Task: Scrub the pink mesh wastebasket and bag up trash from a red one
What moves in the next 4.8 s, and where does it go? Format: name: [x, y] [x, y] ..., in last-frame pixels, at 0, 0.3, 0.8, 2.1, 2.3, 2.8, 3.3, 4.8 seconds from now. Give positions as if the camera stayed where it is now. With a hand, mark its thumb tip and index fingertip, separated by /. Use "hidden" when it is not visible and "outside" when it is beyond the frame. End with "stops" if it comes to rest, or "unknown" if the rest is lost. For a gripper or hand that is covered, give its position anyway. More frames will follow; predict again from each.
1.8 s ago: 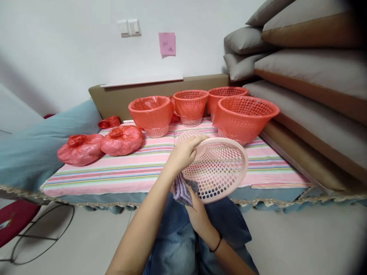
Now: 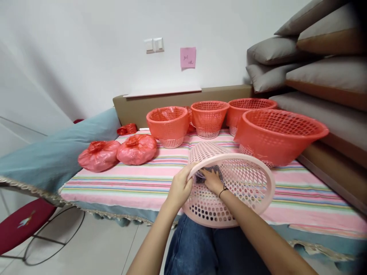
pink mesh wastebasket: [227, 186] [226, 184] [225, 186] [217, 201] [211, 198] [218, 196] [219, 191] [223, 188]
gray and purple scrubbing cloth: [206, 174] [207, 175] [218, 222] [202, 179] [200, 179] [188, 195] [206, 229] [204, 174]
left hand: [190, 180]/[200, 164] [191, 177]/[200, 163] [189, 179]/[198, 165] [208, 173]/[224, 170] [180, 179]/[184, 169] [185, 183]/[187, 174] [188, 177]/[192, 177] [194, 174]/[200, 171]
right hand: [208, 180]/[199, 168] [205, 179]/[197, 172] [226, 243]/[203, 216] [196, 183]/[191, 174] [197, 185]/[189, 174] [183, 203]/[178, 186] [215, 248]/[193, 237] [197, 176]/[195, 169]

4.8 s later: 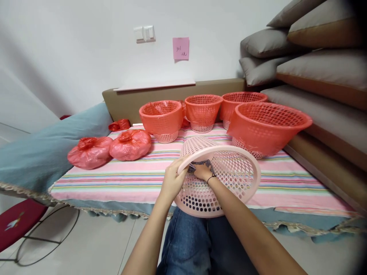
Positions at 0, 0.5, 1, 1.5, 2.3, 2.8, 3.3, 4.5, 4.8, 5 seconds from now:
pink mesh wastebasket: [215, 177] [216, 177] [207, 179] [211, 177] [222, 174] [224, 175] [223, 176] [219, 176] stops
gray and purple scrubbing cloth: [198, 167] [205, 201] [209, 216] [208, 218] [230, 209] [217, 189] [204, 167] [217, 213] [230, 211] [222, 207]
left hand: [187, 165]/[194, 162] [184, 168]/[191, 160] [175, 178]/[174, 166] [178, 185]/[176, 181] [193, 189]/[189, 178] [193, 187]/[189, 172] [190, 191]/[185, 176] [186, 188]/[183, 173] [185, 185]/[184, 168] [187, 188]/[184, 174]
right hand: [191, 169]/[190, 162] [211, 215]/[191, 197] [208, 231]/[192, 213] [209, 233]/[191, 219] [236, 223]/[215, 214] [229, 197]/[212, 180] [201, 171]/[195, 159] [226, 228]/[205, 219] [241, 229]/[217, 219] [234, 223]/[210, 202]

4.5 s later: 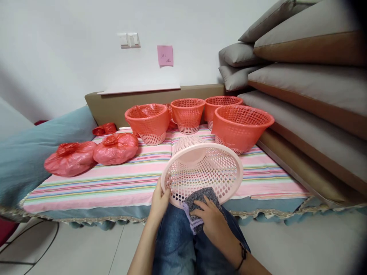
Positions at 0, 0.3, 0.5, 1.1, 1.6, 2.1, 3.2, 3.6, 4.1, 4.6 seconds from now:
gray and purple scrubbing cloth: [200, 208] [212, 204] [203, 200] [185, 167] [181, 198] [204, 206] stops
right hand: [208, 220]/[190, 215] [220, 219]/[201, 213] [213, 214]/[194, 197] [176, 168]/[174, 160] [188, 208]/[171, 196] [211, 216]/[196, 216] [212, 221]/[191, 213] stops

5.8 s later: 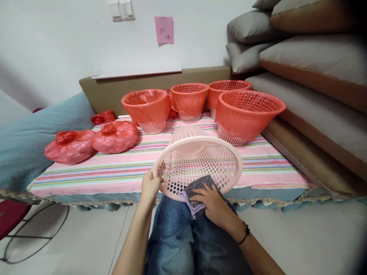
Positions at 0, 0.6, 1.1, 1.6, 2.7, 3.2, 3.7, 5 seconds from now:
pink mesh wastebasket: [197, 165] [199, 165] [199, 167] [198, 165] [205, 167] [207, 167] [204, 171] [196, 170]
gray and purple scrubbing cloth: [201, 196] [200, 196] [200, 197] [200, 196] [194, 156] [195, 157] [191, 168] [185, 201]
left hand: [163, 178]/[166, 166] [165, 175]/[168, 166] [168, 176]/[170, 164] [167, 175]/[166, 164] [171, 179]/[175, 161] [177, 175]/[175, 160] [170, 173]/[169, 164] [164, 182]/[161, 174]
right hand: [210, 209]/[189, 201] [209, 209]/[190, 201] [208, 208]/[189, 201] [209, 208]/[189, 200] [193, 162]/[185, 155] [192, 163]/[185, 154] [190, 174]/[180, 163] [198, 214]/[176, 209]

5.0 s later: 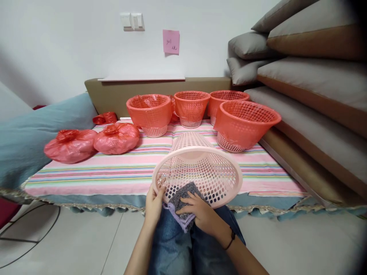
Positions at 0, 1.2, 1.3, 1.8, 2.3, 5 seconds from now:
pink mesh wastebasket: [197, 173] [192, 146] [189, 143] [189, 141] [190, 143] [198, 166]
gray and purple scrubbing cloth: [185, 205] [196, 147] [195, 141] [187, 143] [180, 144] [192, 149]
left hand: [166, 184]/[162, 176] [169, 144]/[168, 141] [169, 139]/[169, 135] [170, 140]/[169, 139] [167, 142]/[166, 141] [168, 177]/[163, 166]
right hand: [197, 218]/[176, 213] [196, 144]/[196, 140] [194, 138]/[194, 134] unknown

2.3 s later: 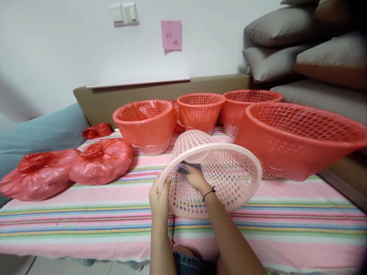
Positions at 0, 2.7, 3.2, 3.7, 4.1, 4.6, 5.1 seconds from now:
pink mesh wastebasket: [207, 175] [230, 237] [224, 233] [223, 236] [225, 240] [231, 248] [235, 249]
gray and purple scrubbing cloth: [189, 168] [212, 189] [189, 190] outside outside [183, 271] outside
left hand: [169, 176]/[168, 170] [172, 274]/[162, 230] outside/[162, 231] outside/[156, 232] outside/[154, 234] outside/[162, 251] outside/[163, 248]
right hand: [182, 172]/[176, 164] [213, 192]/[205, 173] [176, 193]/[179, 186] outside outside outside/[163, 264] outside

